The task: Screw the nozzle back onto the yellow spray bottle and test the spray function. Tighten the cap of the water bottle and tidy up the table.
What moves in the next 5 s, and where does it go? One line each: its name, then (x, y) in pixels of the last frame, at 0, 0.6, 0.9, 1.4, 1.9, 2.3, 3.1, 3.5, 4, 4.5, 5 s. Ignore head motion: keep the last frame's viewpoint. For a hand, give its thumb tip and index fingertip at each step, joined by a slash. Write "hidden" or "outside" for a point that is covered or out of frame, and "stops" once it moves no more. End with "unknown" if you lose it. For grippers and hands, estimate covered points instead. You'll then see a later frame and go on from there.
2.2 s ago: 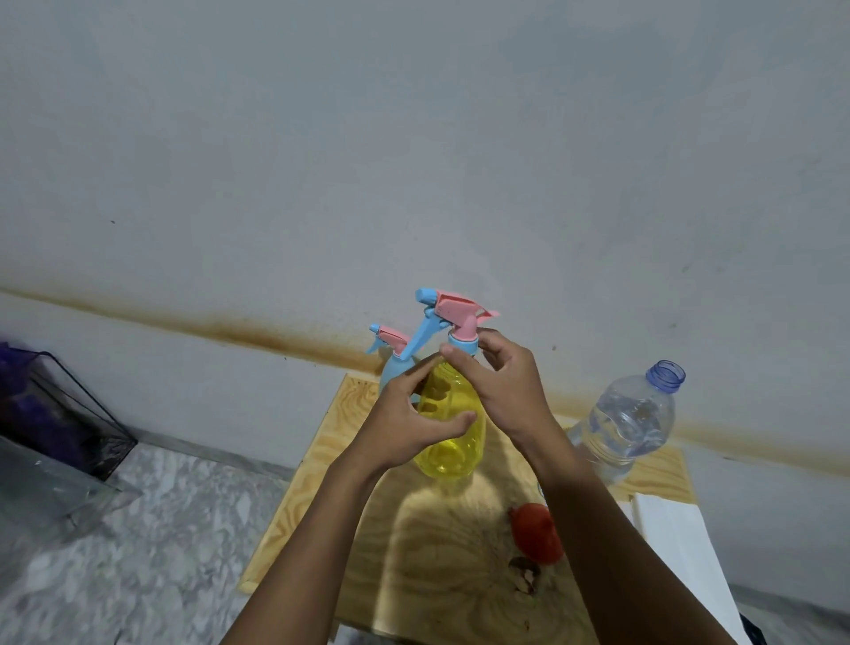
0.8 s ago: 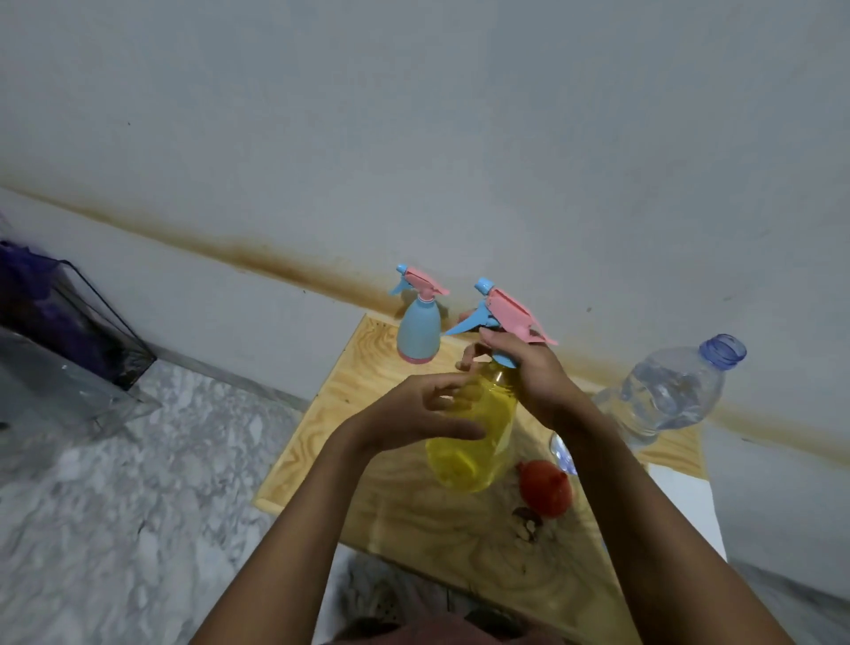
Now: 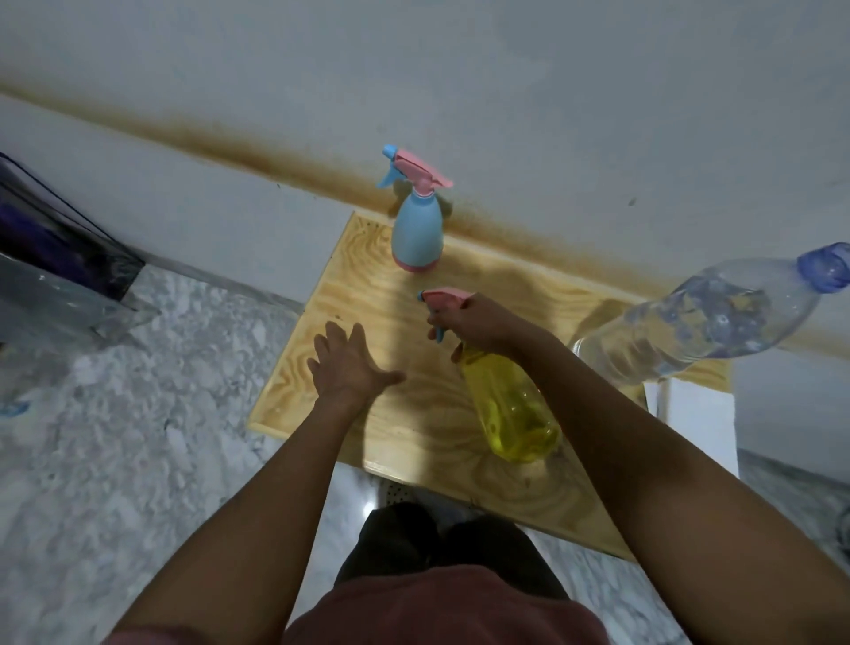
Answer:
yellow spray bottle: (495, 386) (476, 383) (475, 379) (477, 386) (485, 349) (485, 283) (485, 240) (489, 236) (488, 235) (494, 245) (494, 245)
left hand: (407, 374)/(357, 329) (406, 373)/(357, 327) (407, 374)/(357, 326) (408, 374)/(357, 326) (476, 405)/(463, 328) (511, 319)/(482, 273) (494, 272)/(470, 239) (507, 260)/(484, 237) (508, 249)/(475, 242) (582, 325)/(575, 312) (791, 335)/(753, 252)
right hand: (431, 316)/(418, 297) (428, 312)/(408, 301) (416, 306)/(397, 298) (426, 314)/(405, 304) (468, 287)/(458, 268) (488, 248)/(503, 241) (492, 207)/(504, 204) (513, 231)/(518, 204) (514, 241)/(518, 218) (614, 385)/(608, 367) (609, 462)/(618, 427)

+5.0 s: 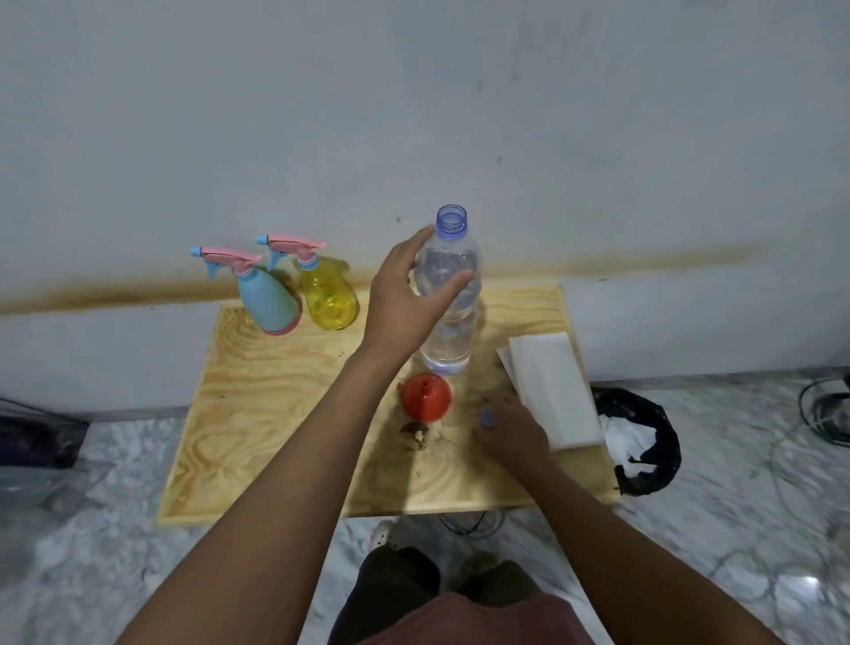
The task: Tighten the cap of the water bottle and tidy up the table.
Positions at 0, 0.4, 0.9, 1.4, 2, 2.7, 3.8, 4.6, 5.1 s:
blue bottle cap: (487, 418) (488, 401) (511, 275) (453, 214) (453, 215) (450, 217) stops
left hand: (469, 274)/(430, 229) (465, 270)/(427, 229) (464, 252)/(452, 227) (466, 252)/(457, 219) (466, 256)/(450, 224) (462, 260)/(446, 227) (462, 261)/(450, 224) (445, 280)/(413, 237) (439, 402)/(425, 386)
right hand: (477, 427)/(481, 395) (480, 410)/(487, 393) (504, 290)/(512, 253) (442, 223)/(447, 198) (460, 224)/(453, 211) (437, 227)/(433, 193) (437, 229)/(434, 192) (477, 230)/(463, 220) (430, 313)/(460, 249)

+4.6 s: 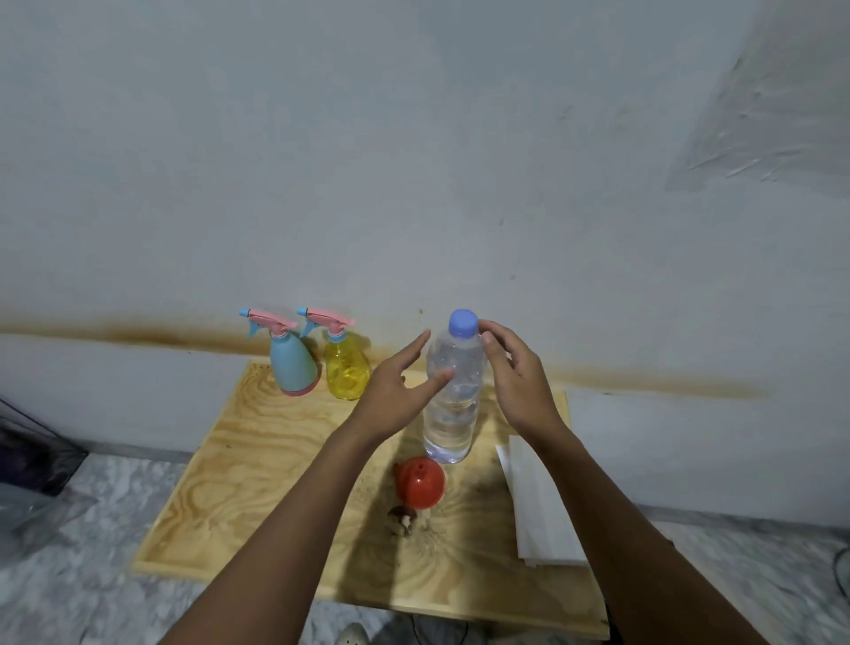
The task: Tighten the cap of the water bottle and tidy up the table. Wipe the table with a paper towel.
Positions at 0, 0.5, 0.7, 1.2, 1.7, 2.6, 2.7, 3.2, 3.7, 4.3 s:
clear plastic water bottle: (454, 391) (454, 384) (453, 383) (453, 367) (457, 330) stops
blue bottle cap: (464, 323) (464, 322) (462, 322) (468, 302) (467, 272) (465, 264) stops
red funnel: (420, 481) (422, 478) (425, 477) (392, 413) (399, 387) stops
white paper towel: (545, 505) (545, 505) (545, 505) (545, 505) (545, 505) (545, 505) (545, 505) (545, 505) (539, 485) (536, 487)
left hand: (452, 371)/(430, 329) (432, 488)/(421, 470) (430, 473)/(425, 461) (390, 405)/(381, 398) (399, 384)/(398, 377) (435, 467)/(416, 443) (449, 488)/(428, 462) (458, 500)/(431, 465) stops
right hand: (484, 334)/(474, 322) (435, 399)/(469, 346) (426, 399)/(472, 345) (433, 366)/(471, 330) (433, 325)/(474, 295) (499, 398)/(512, 386) (523, 441)/(531, 434) (516, 511)/(535, 499) (519, 505)/(536, 500) (566, 476)/(563, 483)

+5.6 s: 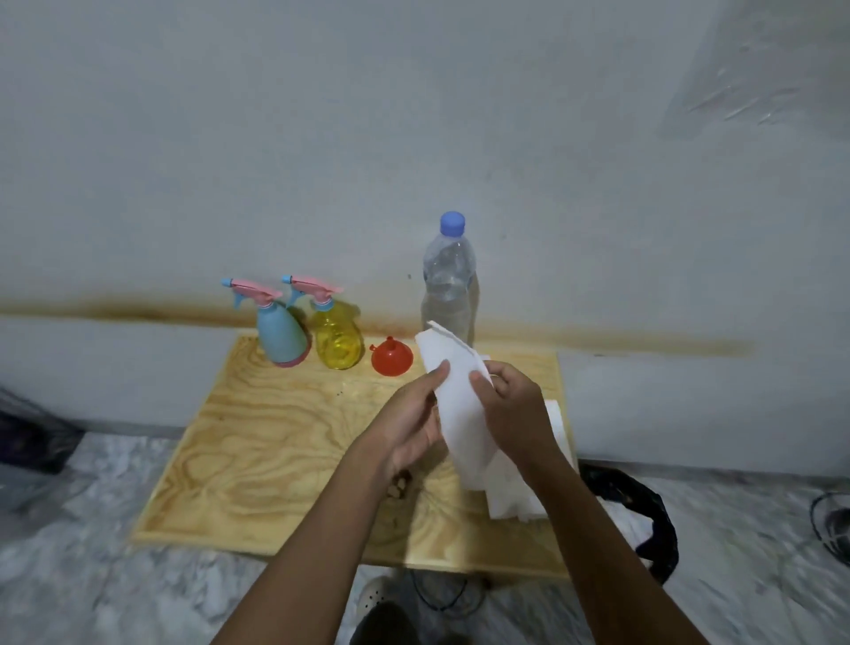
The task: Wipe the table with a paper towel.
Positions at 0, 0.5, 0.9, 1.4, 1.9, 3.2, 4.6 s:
white paper towel: (460, 402) (359, 401) (285, 401) (274, 384) (266, 395) (221, 422) (235, 456)
left hand: (447, 366)/(469, 373) (350, 388)/(360, 395) (286, 405)/(292, 418) (238, 446)/(199, 416) (240, 448)/(200, 416) (231, 454)/(202, 413) (239, 455)/(203, 416)
right hand: (477, 370)/(472, 366) (379, 395)/(375, 398) (295, 389)/(305, 394) (289, 397)/(293, 385) (284, 416)/(280, 397) (248, 437)/(235, 442) (287, 453)/(258, 459)

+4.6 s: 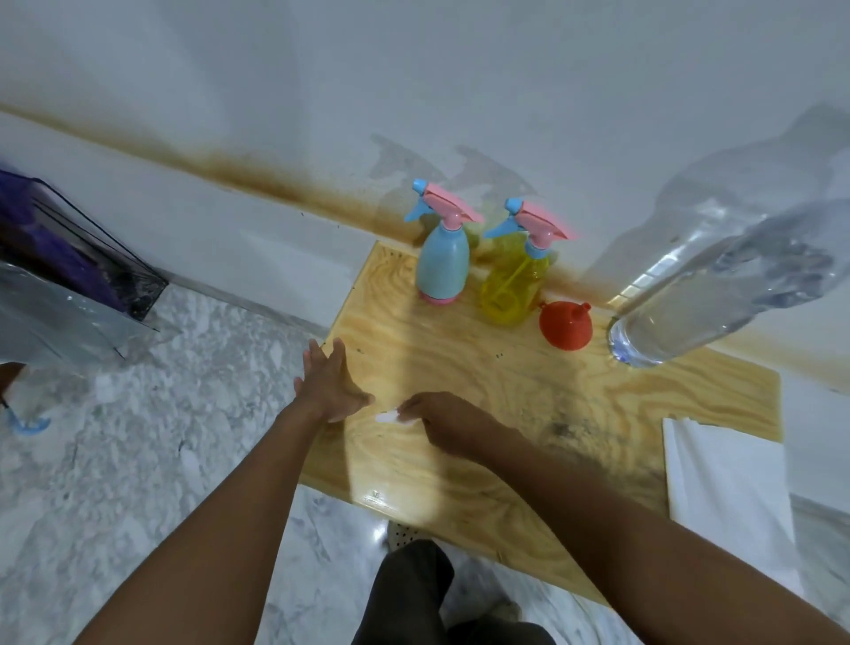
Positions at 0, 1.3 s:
white paper towel: (392, 416) outside
left hand: (375, 398)/(333, 338) (798, 553)/(765, 480)
right hand: (439, 418)/(401, 412) outside

